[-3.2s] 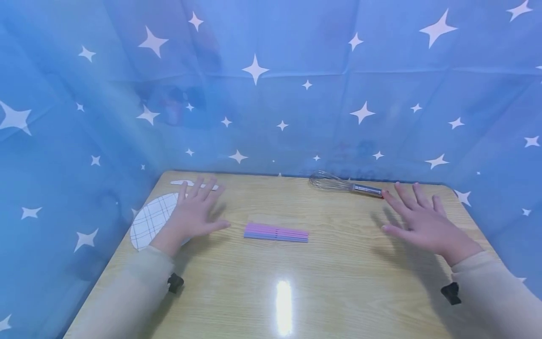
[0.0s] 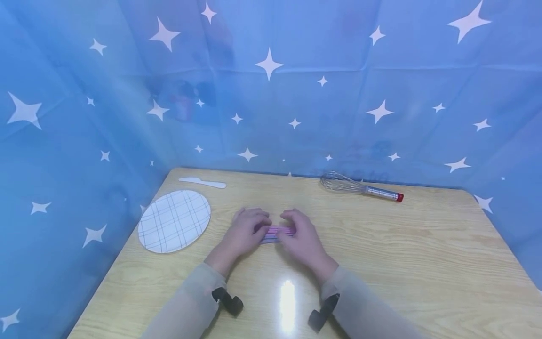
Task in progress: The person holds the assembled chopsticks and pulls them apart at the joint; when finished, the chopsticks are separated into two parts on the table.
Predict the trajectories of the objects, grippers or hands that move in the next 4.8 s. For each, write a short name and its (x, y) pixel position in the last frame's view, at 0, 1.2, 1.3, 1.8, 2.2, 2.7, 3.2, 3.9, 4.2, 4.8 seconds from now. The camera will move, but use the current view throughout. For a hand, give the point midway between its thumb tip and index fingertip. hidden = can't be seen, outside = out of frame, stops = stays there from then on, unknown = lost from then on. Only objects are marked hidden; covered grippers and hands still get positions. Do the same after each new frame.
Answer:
pink two-piece chopstick: (283, 227) (282, 227) (282, 227) (282, 227) (282, 226) (281, 223) (286, 224) (305, 228) (321, 226) (343, 225)
left hand: (277, 225) (278, 226) (278, 226) (278, 226) (278, 226) (278, 224) (279, 226) (298, 229) (313, 229) (333, 226)
right hand: (286, 223) (295, 228) (295, 228) (294, 230) (296, 226) (296, 224) (303, 227) (327, 231) (343, 229) (367, 229)

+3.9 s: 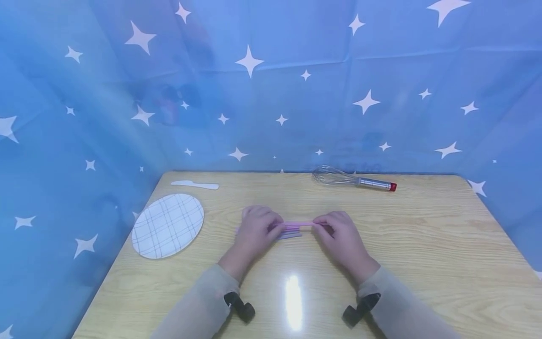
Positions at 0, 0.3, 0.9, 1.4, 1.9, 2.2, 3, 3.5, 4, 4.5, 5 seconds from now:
pink two-piece chopstick: (298, 224) (313, 222) (335, 219) stops
left hand: (290, 225) (306, 225) (326, 220) (326, 219) (324, 217) (324, 217) (323, 216) (322, 217) stops
right hand: (320, 226) (335, 223) (360, 222) stops

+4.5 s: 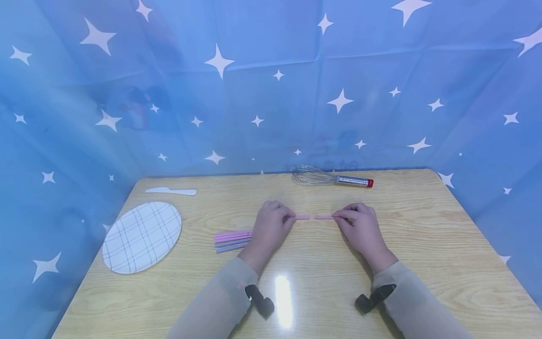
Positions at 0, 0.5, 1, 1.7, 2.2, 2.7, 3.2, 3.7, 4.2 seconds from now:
left hand: (302, 219) (299, 217) (301, 217) (302, 217) (304, 216) (289, 227) (253, 231) (237, 231) (241, 232)
right hand: (342, 218) (343, 218) (343, 218) (343, 217) (342, 218) (337, 213) (307, 218) (276, 228) (264, 230)

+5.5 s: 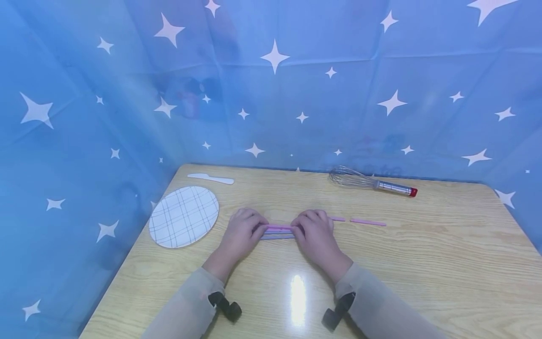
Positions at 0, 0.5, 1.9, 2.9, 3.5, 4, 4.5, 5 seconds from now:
pink two-piece chopstick: (280, 226) (280, 223) (287, 222) (317, 229) (342, 230) (347, 230) stops
left hand: (274, 227) (274, 223) (277, 223) (308, 230) (333, 227) (338, 226) stops
right hand: (298, 228) (298, 225) (310, 225) (343, 233) (369, 237) (375, 232) stops

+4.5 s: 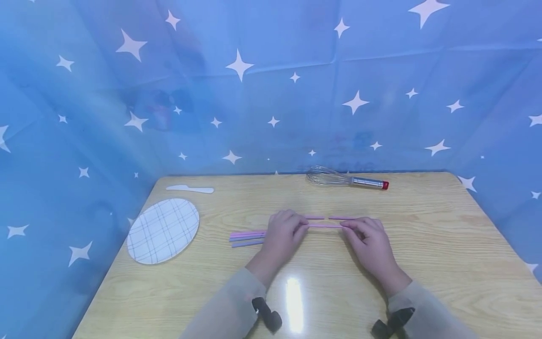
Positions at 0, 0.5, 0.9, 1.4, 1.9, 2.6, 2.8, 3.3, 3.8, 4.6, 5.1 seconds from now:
right hand: (350, 227) (352, 226) (352, 227) (352, 226) (352, 227) (353, 226) (353, 226) (361, 222) (356, 225) stops

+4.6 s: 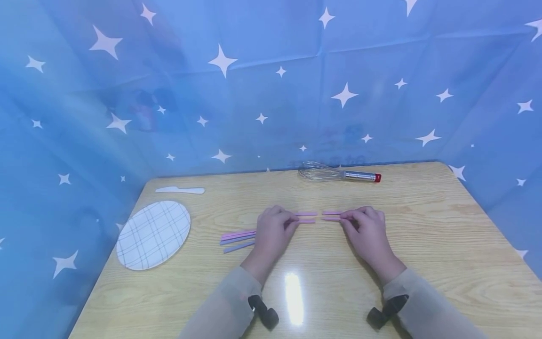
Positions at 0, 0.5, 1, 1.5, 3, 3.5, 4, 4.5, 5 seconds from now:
left hand: (306, 221) (305, 220) (307, 218) (306, 217) (303, 210) (296, 213) (270, 216) (249, 225) (253, 228)
right hand: (348, 220) (349, 219) (350, 218) (350, 217) (323, 215) (301, 217) (285, 220) (272, 225) (273, 228)

